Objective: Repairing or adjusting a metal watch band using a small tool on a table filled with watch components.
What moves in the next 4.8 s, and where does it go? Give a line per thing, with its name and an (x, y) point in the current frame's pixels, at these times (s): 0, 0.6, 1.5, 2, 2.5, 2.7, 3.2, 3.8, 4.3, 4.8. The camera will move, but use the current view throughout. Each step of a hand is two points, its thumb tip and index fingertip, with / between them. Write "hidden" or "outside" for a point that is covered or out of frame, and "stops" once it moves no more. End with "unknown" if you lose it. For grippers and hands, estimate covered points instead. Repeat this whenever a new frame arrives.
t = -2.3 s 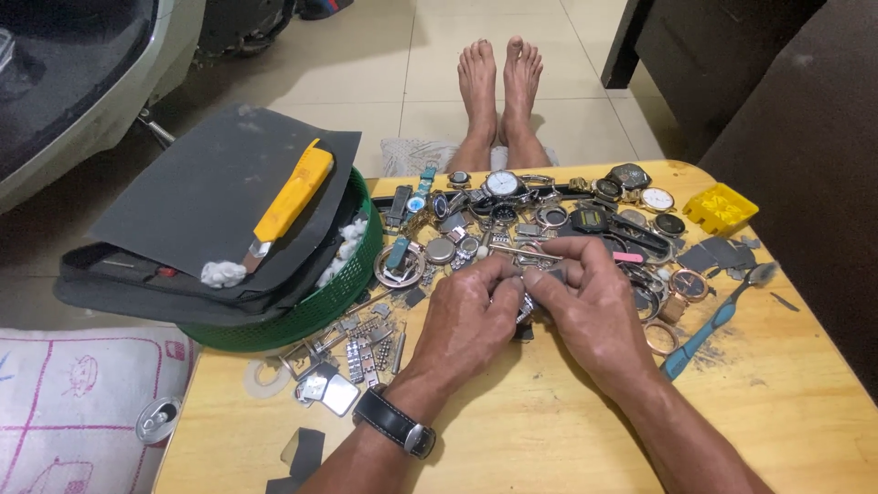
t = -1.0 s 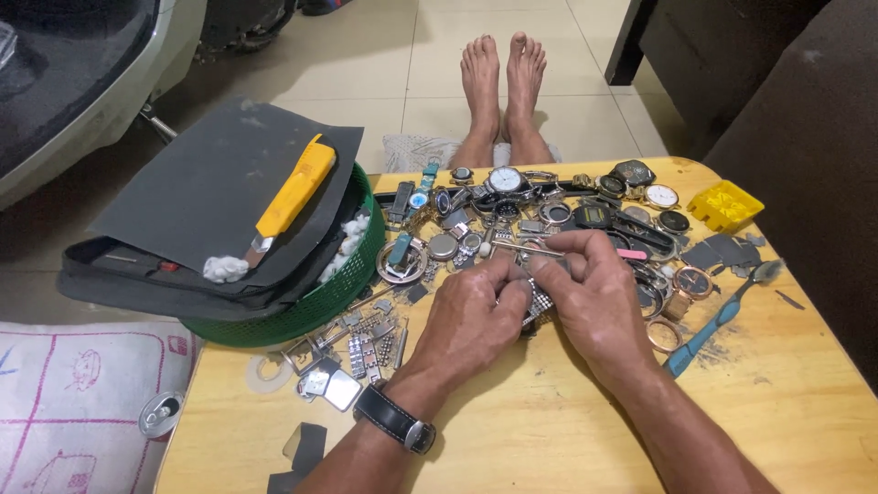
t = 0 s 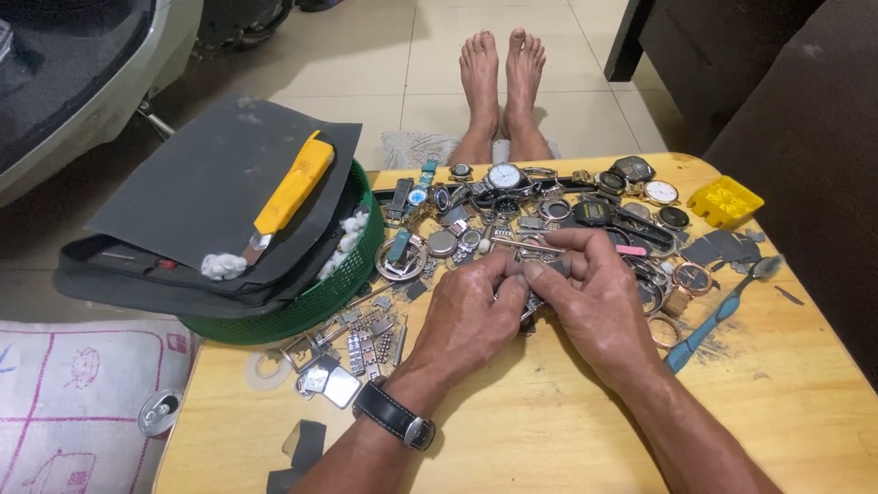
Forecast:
silver metal link watch band: (531, 299) (533, 292) (534, 286) (532, 285) (528, 281) (529, 286) stops
right hand: (530, 268)/(550, 240) (538, 263)/(550, 242) (545, 255)/(563, 235) (544, 256)/(560, 237) (539, 270)/(555, 236) (536, 268)/(556, 238) (539, 256)/(549, 240) (540, 254)/(561, 236) (535, 263)/(561, 236) (543, 251)/(563, 236)

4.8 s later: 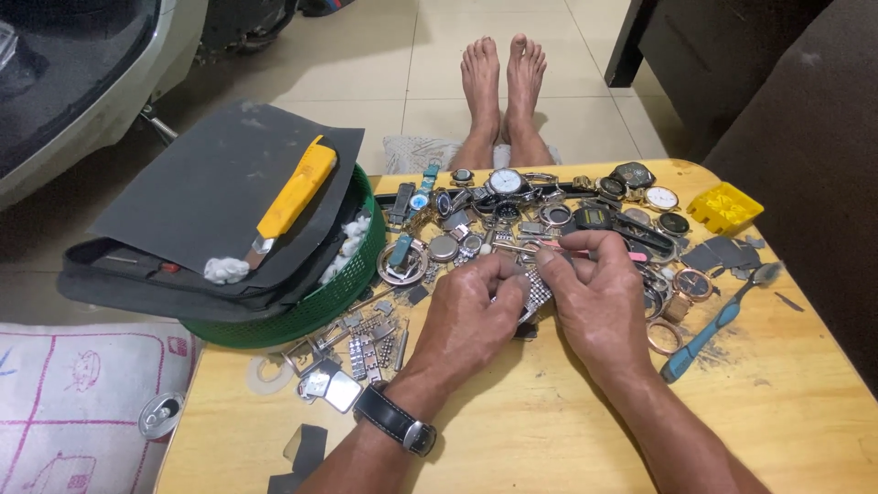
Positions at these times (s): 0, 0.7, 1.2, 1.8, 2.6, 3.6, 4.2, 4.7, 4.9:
silver metal link watch band: (534, 291) (531, 288) (538, 291) (536, 294) (535, 301) (530, 296) (536, 299) (537, 310) (532, 311)
small gray sandpaper piece: (562, 257) (561, 259) (565, 257) (562, 258) (557, 265) (554, 263) (558, 260) (550, 265) (548, 270)
right hand: (543, 254)/(563, 240) (547, 259)/(569, 236) (550, 253)/(569, 236) (543, 256)/(564, 235) (540, 262)/(566, 238) (540, 263)/(558, 237) (537, 259)/(553, 239) (535, 268)/(556, 246) (525, 275)/(544, 250)

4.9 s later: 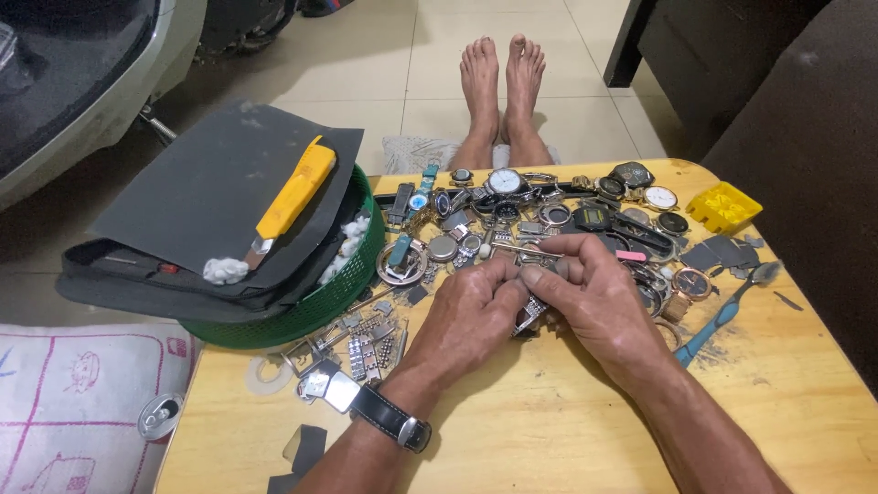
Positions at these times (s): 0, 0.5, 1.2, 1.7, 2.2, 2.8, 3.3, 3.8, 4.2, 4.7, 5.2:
silver metal link watch band: (531, 310) (532, 307) (536, 299) (534, 296) (531, 294) (528, 301) (529, 289) (527, 281) (530, 282) (524, 279) (533, 286)
small gray sandpaper piece: (547, 269) (551, 268) (555, 263) (552, 263) (555, 266) (551, 270) (554, 266) (558, 266) (563, 257) (558, 267) (565, 258)
left hand: (513, 290)/(532, 301) (515, 295)/(523, 309) (518, 298)/(526, 308) (512, 292)/(527, 299) (512, 288)/(525, 298) (510, 284)/(524, 295) (509, 284)/(524, 294) (505, 282)/(522, 286) (508, 285)/(526, 289) (502, 278)/(519, 280) (510, 286)/(526, 292)
right hand: (524, 274)/(543, 249) (532, 274)/(550, 244) (536, 263)/(553, 239) (534, 268)/(554, 239) (534, 274)/(549, 248) (530, 277)/(544, 245) (531, 269)/(555, 240) (534, 266)/(560, 242) (545, 254)/(568, 239) (536, 267)/(557, 240) (547, 254)/(567, 240)

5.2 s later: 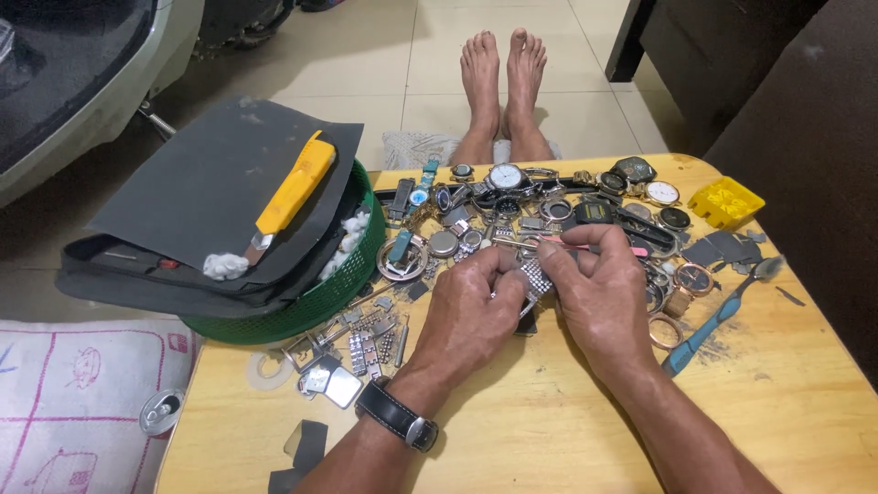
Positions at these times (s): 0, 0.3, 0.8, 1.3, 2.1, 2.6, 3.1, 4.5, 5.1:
small gray sandpaper piece: (565, 252) (556, 255) stops
right hand: (548, 249)/(567, 235) (537, 252)/(558, 238) (532, 257)/(550, 238) (530, 271)/(547, 241) (538, 255)/(547, 242) (530, 260)/(553, 243) (533, 255)/(542, 248) (531, 264)/(521, 248) (538, 262)/(546, 239)

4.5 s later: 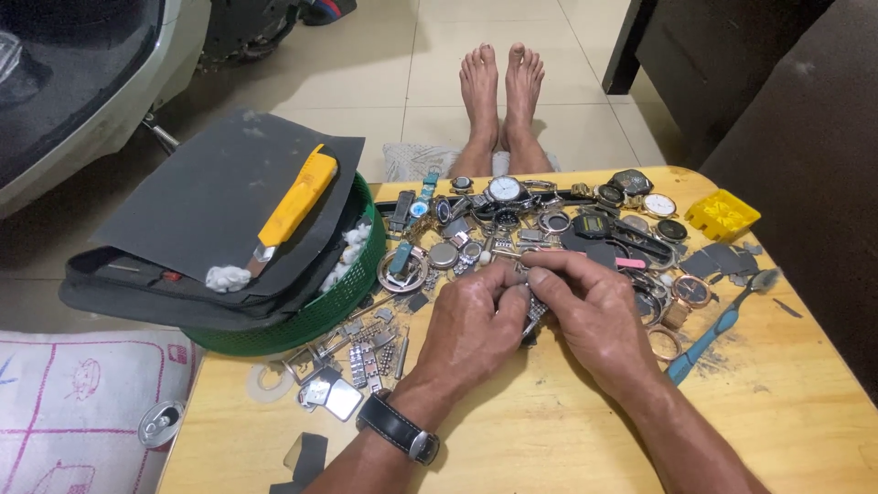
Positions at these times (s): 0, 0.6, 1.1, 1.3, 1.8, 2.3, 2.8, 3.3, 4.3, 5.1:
silver metal link watch band: (534, 307) (536, 309) (535, 306) (530, 304) (530, 304) (533, 305) (527, 301) (527, 292) (523, 290) (528, 301)
left hand: (515, 293)/(530, 298) (517, 294)/(532, 300) (519, 294)/(532, 296) (514, 288)/(529, 288) (514, 290)/(529, 292) (516, 291)/(531, 294) (513, 286)/(527, 290) (509, 285)/(524, 288) (502, 277)/(516, 282) (507, 277)/(523, 288)
right hand: (532, 276)/(521, 260) (538, 275)/(546, 252) (538, 273)/(553, 245) (537, 279)/(538, 268) (532, 280)/(537, 260) (537, 274)/(544, 256) (532, 278)/(555, 249) (532, 278)/(551, 250) (534, 278)/(552, 251) (538, 273)/(560, 249)

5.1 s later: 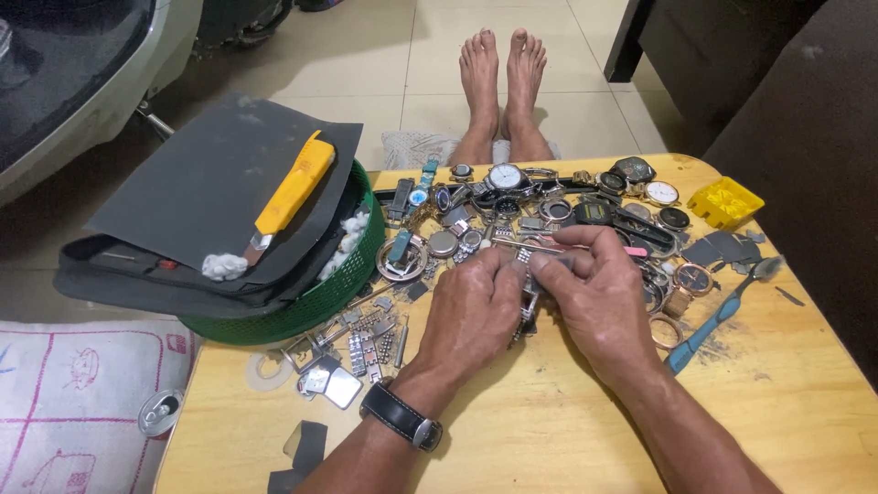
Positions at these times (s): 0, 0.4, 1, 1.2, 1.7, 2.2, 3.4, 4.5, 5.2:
left hand: (507, 267)/(523, 278) (505, 263)/(520, 283) (502, 260)/(519, 276) (504, 259)/(520, 277) (507, 258)/(523, 281) (513, 266)/(522, 280) (503, 264)/(521, 276) (519, 278)/(537, 276) (529, 293)/(541, 277)
right hand: (538, 262)/(561, 238) (544, 252)/(562, 238) (532, 267)/(552, 241) (532, 268)/(553, 240) (533, 268)/(553, 240) (541, 266)/(543, 250) (531, 267)/(550, 239) (541, 259)/(567, 233) (553, 255)/(574, 232)

